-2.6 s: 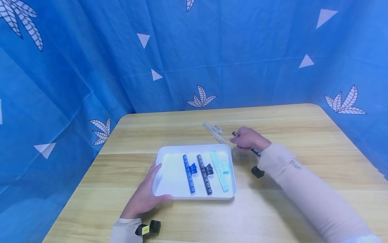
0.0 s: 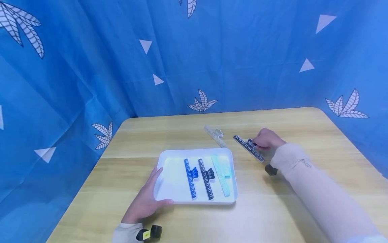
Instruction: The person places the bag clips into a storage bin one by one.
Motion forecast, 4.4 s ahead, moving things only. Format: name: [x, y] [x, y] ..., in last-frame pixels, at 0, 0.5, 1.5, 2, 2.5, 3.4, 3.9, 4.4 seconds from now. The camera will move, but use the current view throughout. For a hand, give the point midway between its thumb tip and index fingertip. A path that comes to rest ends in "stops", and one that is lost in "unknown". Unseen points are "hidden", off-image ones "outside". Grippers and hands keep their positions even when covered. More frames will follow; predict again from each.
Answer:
dark gray bag clip: [249, 148] [249, 148] [249, 148] [248, 148] [246, 147] [245, 146] [242, 146] [239, 145]
right hand: [252, 144] [251, 146] [250, 144] [249, 144] [248, 143] [246, 142] [242, 141] [240, 140]

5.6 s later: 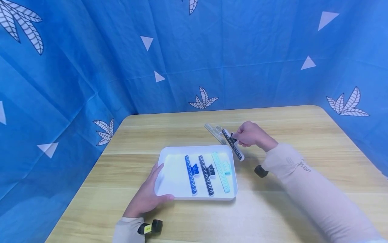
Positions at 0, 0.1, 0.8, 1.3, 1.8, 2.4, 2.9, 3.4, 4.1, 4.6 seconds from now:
dark gray bag clip: [233, 144] [233, 145] [228, 146] [224, 147] [220, 149] [216, 150] [212, 152] [209, 153] [204, 155] [200, 157]
right hand: [234, 140] [233, 140] [228, 141] [224, 143] [220, 144] [217, 146] [213, 148] [210, 149] [204, 151] [200, 153]

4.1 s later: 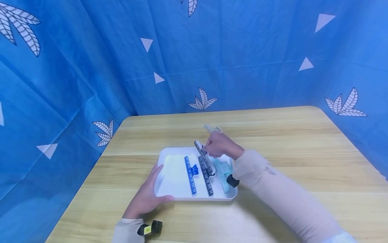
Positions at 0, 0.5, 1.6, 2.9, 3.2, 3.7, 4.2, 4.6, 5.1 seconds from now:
dark gray bag clip: [204, 157] [199, 158] [191, 162] [183, 167] [178, 174] stops
right hand: [204, 153] [200, 154] [191, 158] [184, 163] [184, 164] [192, 158] [203, 150] [209, 144] [217, 138]

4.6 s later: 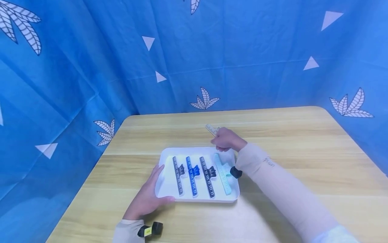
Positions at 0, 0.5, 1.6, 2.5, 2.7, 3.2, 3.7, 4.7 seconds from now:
clear bag clip: [213, 131] [213, 131] [216, 133] [219, 134] [221, 134] [225, 135] [226, 134] [223, 131]
right hand: [211, 145] [219, 138] [221, 135] [224, 137] [225, 136] [227, 135] [228, 133] [225, 130]

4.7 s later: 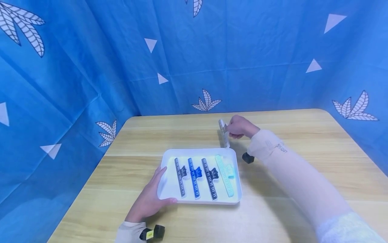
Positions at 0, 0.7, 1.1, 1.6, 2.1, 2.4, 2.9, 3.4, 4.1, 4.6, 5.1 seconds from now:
clear bag clip: [224, 134] [221, 137] [218, 141] [215, 146] [210, 150] [206, 152] [201, 156] [196, 159] [188, 164] [184, 167] [179, 171]
right hand: [226, 132] [223, 137] [221, 140] [216, 143] [210, 147] [206, 149] [202, 153] [196, 157] [186, 161] [184, 163] [181, 167]

